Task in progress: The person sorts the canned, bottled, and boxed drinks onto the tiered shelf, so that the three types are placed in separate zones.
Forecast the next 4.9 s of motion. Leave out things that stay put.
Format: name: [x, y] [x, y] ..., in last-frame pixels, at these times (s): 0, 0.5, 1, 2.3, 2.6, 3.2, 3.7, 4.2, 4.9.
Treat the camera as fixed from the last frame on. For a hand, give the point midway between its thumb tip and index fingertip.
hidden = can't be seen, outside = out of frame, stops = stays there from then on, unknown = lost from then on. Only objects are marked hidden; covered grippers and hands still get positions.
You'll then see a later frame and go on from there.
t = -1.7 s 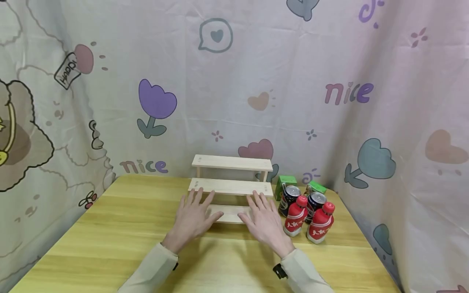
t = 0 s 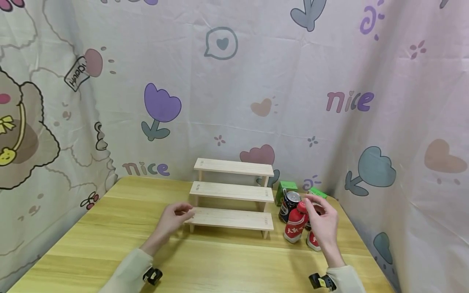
red and white bottle: [313, 240] [313, 240] [313, 240] [321, 227] [325, 222] [327, 204] [319, 191] [299, 183] [265, 175]
right hand: [303, 199] [322, 203] [324, 210] [325, 220] [330, 212] [332, 194] [323, 181] [299, 172] [263, 166]

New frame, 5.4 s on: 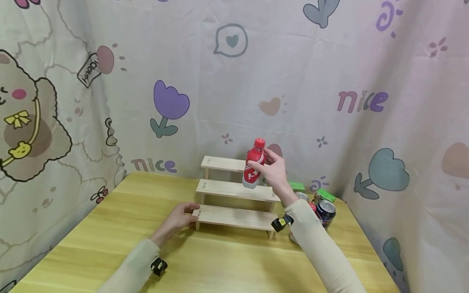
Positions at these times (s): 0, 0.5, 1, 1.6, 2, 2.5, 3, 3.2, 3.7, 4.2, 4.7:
red and white bottle: [254, 164] [238, 158] [234, 147] [230, 146] stops
right hand: [250, 154] [233, 147] [227, 136] [224, 135] [223, 135] [228, 140] [235, 150] [236, 152] [244, 161] [258, 170] [272, 177]

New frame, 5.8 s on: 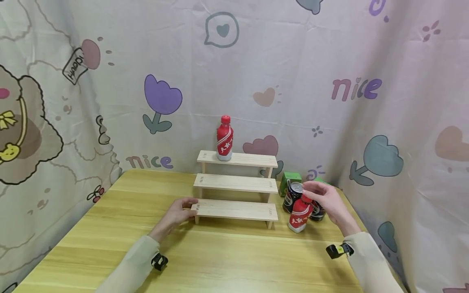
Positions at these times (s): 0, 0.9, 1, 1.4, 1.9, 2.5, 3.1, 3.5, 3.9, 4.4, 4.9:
red and white bottle: [301, 212] [301, 213] [301, 214] [300, 215] [296, 211] [291, 203] [282, 193] [270, 186] [262, 178] [257, 165] [255, 149]
right hand: [301, 189] [298, 207] [298, 207] [298, 207] [295, 203] [291, 193] [280, 185] [267, 177] [260, 169] [254, 154] [253, 136]

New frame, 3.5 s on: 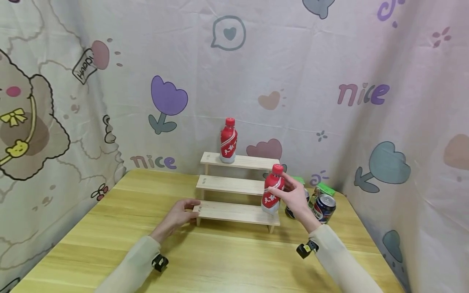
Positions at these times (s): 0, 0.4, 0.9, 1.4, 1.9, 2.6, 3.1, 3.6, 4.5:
red and white bottle: [273, 190] [266, 182] [261, 167] [260, 150] [259, 144] [257, 144] stops
right hand: [270, 180] [264, 172] [257, 157] [257, 139] [256, 133] [252, 134] stops

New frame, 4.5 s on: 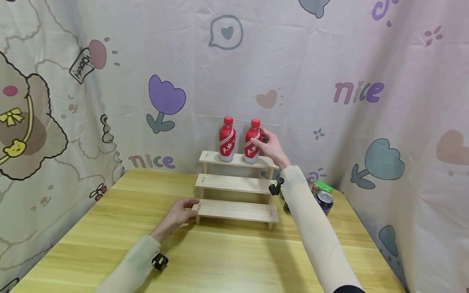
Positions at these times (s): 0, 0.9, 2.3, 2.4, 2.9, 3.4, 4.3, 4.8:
right hand: [249, 132] [258, 142] [274, 172] [275, 174] [285, 179] [297, 181] [318, 187] [319, 195]

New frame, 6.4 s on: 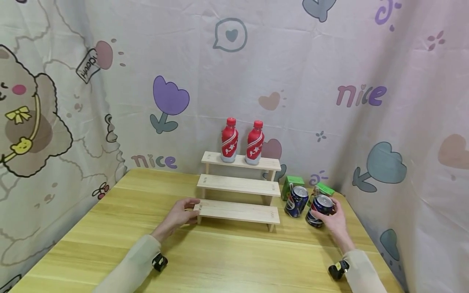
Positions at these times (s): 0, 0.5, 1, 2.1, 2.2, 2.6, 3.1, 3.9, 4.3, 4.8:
dark blue Pepsi can: [320, 211] [319, 208] [315, 205] [271, 193] [268, 191] [255, 184] [243, 177] [233, 170] [230, 169] [228, 169]
right hand: [318, 206] [318, 199] [312, 195] [269, 186] [266, 184] [254, 176] [239, 169] [230, 163] stops

